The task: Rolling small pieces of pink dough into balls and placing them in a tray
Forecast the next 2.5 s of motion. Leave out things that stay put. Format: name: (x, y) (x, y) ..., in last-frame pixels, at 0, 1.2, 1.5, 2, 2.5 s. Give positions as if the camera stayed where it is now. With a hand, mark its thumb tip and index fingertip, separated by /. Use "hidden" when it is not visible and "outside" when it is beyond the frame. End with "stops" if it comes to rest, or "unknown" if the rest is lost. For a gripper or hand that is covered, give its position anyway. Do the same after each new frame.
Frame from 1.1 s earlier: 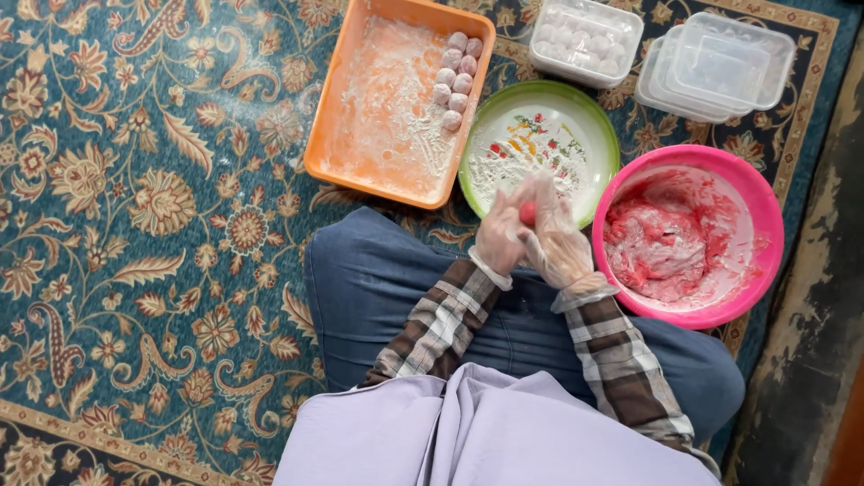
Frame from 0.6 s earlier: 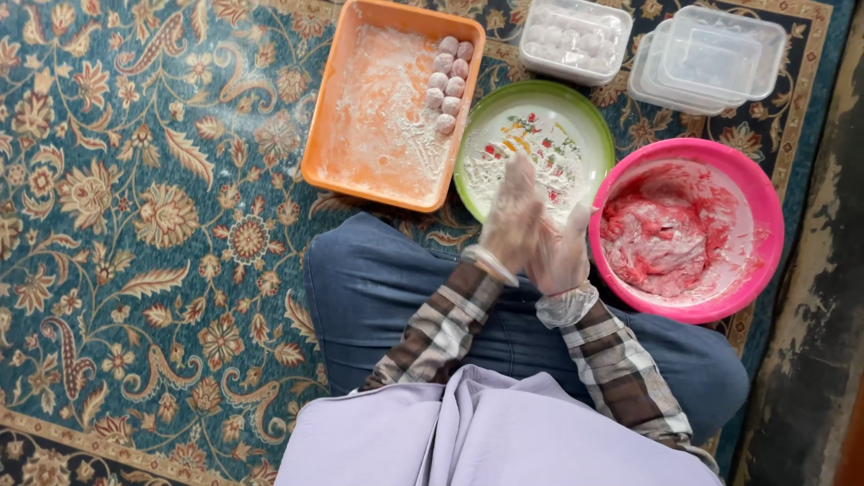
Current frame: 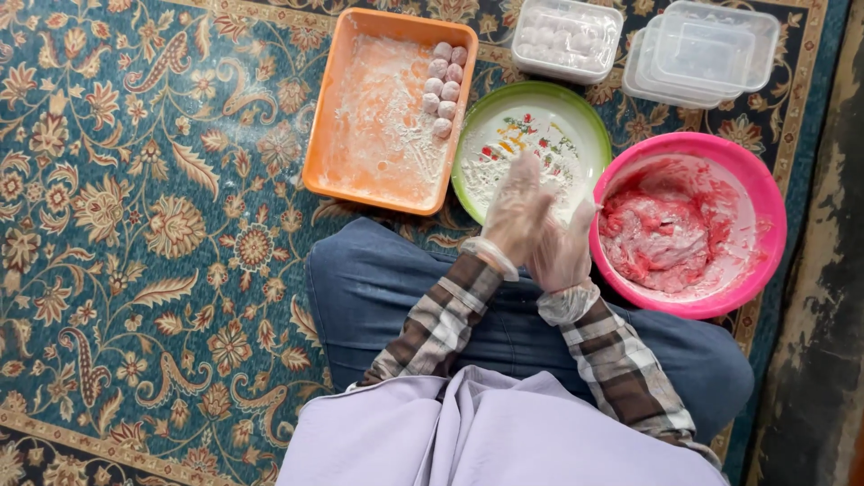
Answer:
left hand: (549, 199)/(541, 158) (480, 190)/(517, 177) (489, 195)/(527, 183) (465, 193)/(502, 179) (464, 194)/(505, 180)
right hand: (598, 202)/(530, 168) (474, 286)/(482, 216) (495, 250)/(508, 185) (481, 280)/(494, 220) (481, 284)/(482, 225)

